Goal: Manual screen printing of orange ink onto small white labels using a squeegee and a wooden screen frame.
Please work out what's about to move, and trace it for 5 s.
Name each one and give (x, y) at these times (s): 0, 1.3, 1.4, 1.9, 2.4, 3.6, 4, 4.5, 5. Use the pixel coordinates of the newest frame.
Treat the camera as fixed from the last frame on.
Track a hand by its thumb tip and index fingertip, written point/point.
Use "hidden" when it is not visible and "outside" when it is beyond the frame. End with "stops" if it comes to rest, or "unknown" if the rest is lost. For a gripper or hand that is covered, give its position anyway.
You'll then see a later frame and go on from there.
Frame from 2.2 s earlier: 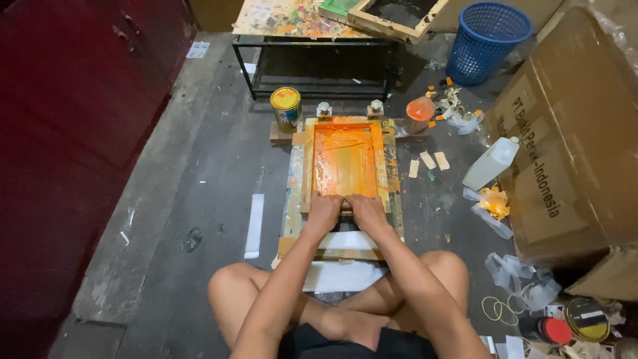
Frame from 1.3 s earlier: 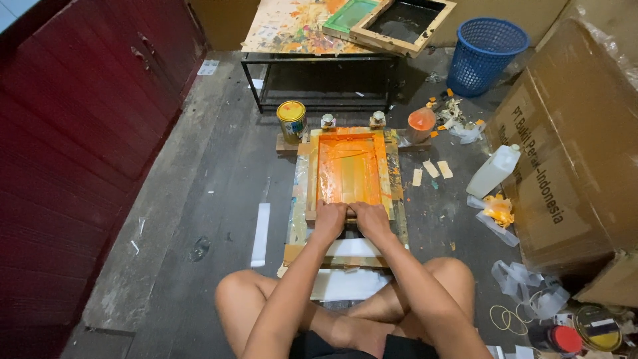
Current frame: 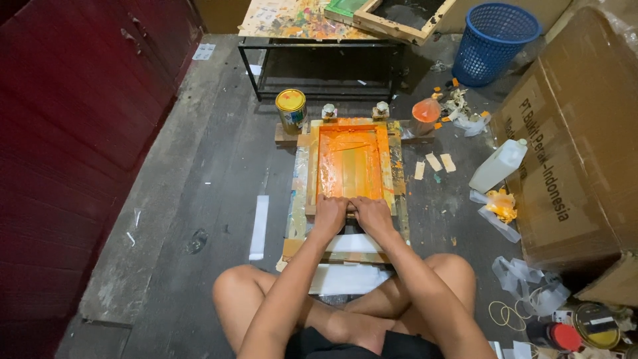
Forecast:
wooden squeegee: (351, 206) (351, 186) (351, 177) (346, 139) (347, 147) (352, 206) stops
left hand: (341, 208)/(347, 206) (342, 190)/(341, 192) (343, 181)/(341, 183) (340, 139)/(345, 134) (340, 144)/(344, 147) (340, 204)/(348, 206) stops
right hand: (356, 212)/(351, 201) (361, 189)/(356, 190) (360, 179)/(355, 181) (353, 140)/(345, 134) (356, 150)/(346, 145) (362, 210)/(350, 206) (359, 205)/(353, 206) stops

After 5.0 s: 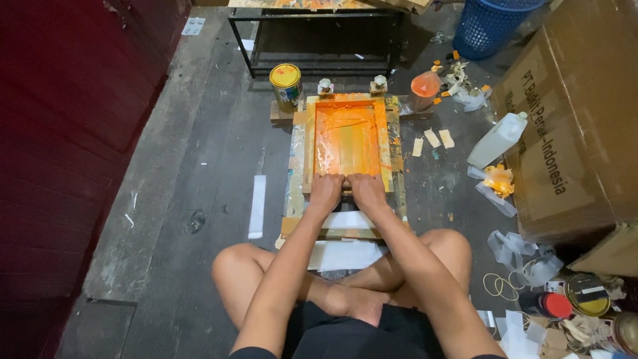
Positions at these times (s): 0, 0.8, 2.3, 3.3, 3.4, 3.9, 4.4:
wooden squeegee: (347, 183) (346, 176) (344, 125) (349, 188) stops
left hand: (337, 184)/(341, 186) (339, 182)/(337, 180) (336, 126)/(339, 122) (337, 188)/(339, 192) stops
right hand: (355, 182)/(347, 183) (355, 181)/(354, 181) (354, 126)/(343, 122) (361, 191)/(351, 190) (362, 191)/(351, 193) (361, 190)/(353, 193) (357, 188)/(351, 191)

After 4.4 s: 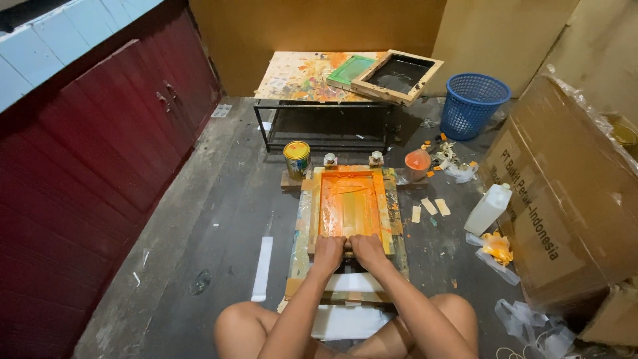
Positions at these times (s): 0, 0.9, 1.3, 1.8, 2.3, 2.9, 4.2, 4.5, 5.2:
wooden squeegee: (347, 244) (348, 243) (348, 243) (349, 237) (351, 207) (347, 185) (352, 243) stops
left hand: (341, 246)/(343, 247) (338, 246)/(343, 245) (339, 247)/(342, 246) (338, 242)/(339, 242) (343, 210)/(348, 207) (340, 185)/(345, 181) (341, 246)/(341, 248) (341, 246)/(343, 247) (344, 245)/(347, 245)
right hand: (357, 243)/(352, 247) (360, 244)/(352, 244) (360, 243)/(353, 242) (358, 238)/(355, 238) (359, 210)/(352, 207) (352, 185)/(343, 180) (363, 244)/(354, 246) stops

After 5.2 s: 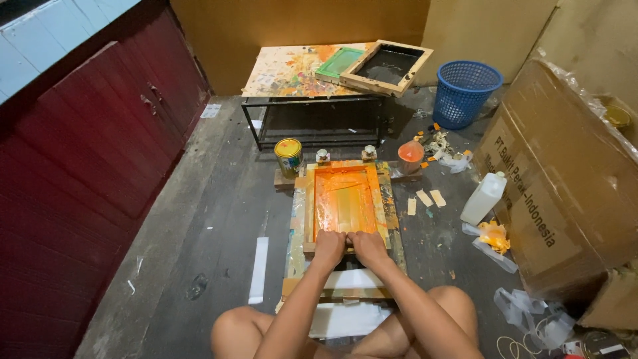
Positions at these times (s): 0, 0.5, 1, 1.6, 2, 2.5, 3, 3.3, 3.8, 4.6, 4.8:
wooden squeegee: (348, 241) (348, 241) (345, 239) (344, 231) (346, 228) (345, 201) (339, 184) (339, 190) (343, 220) (347, 241) (347, 242)
left hand: (338, 241)/(342, 241) (337, 243)/(340, 242) (338, 245)/(338, 245) (335, 239)/(336, 237) (337, 236)/(335, 236) (337, 207)/(341, 201) (334, 187)/(336, 180) (333, 191)/(336, 189) (336, 221)/(340, 219) (338, 243)/(339, 245) (338, 244)/(338, 247)
right hand: (358, 240)/(349, 238) (357, 247)/(348, 237) (352, 242)/(349, 239) (350, 231)/(350, 234) (351, 229)/(351, 230) (352, 203)/(347, 202) (345, 183)/(337, 181) (348, 190)/(337, 188) (355, 222)/(342, 217) (356, 244)/(346, 240) (353, 246)/(347, 240)

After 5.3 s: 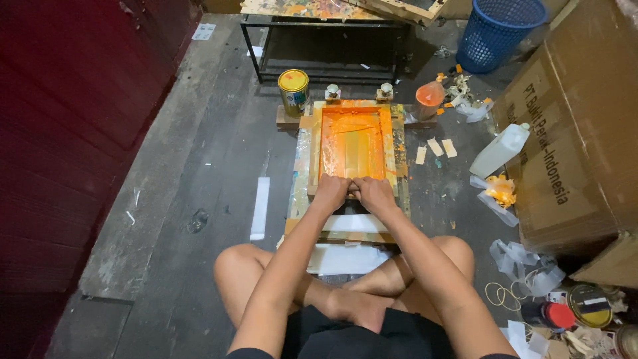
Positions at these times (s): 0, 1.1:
left hand: (342, 188)/(348, 188) (321, 191)/(316, 169)

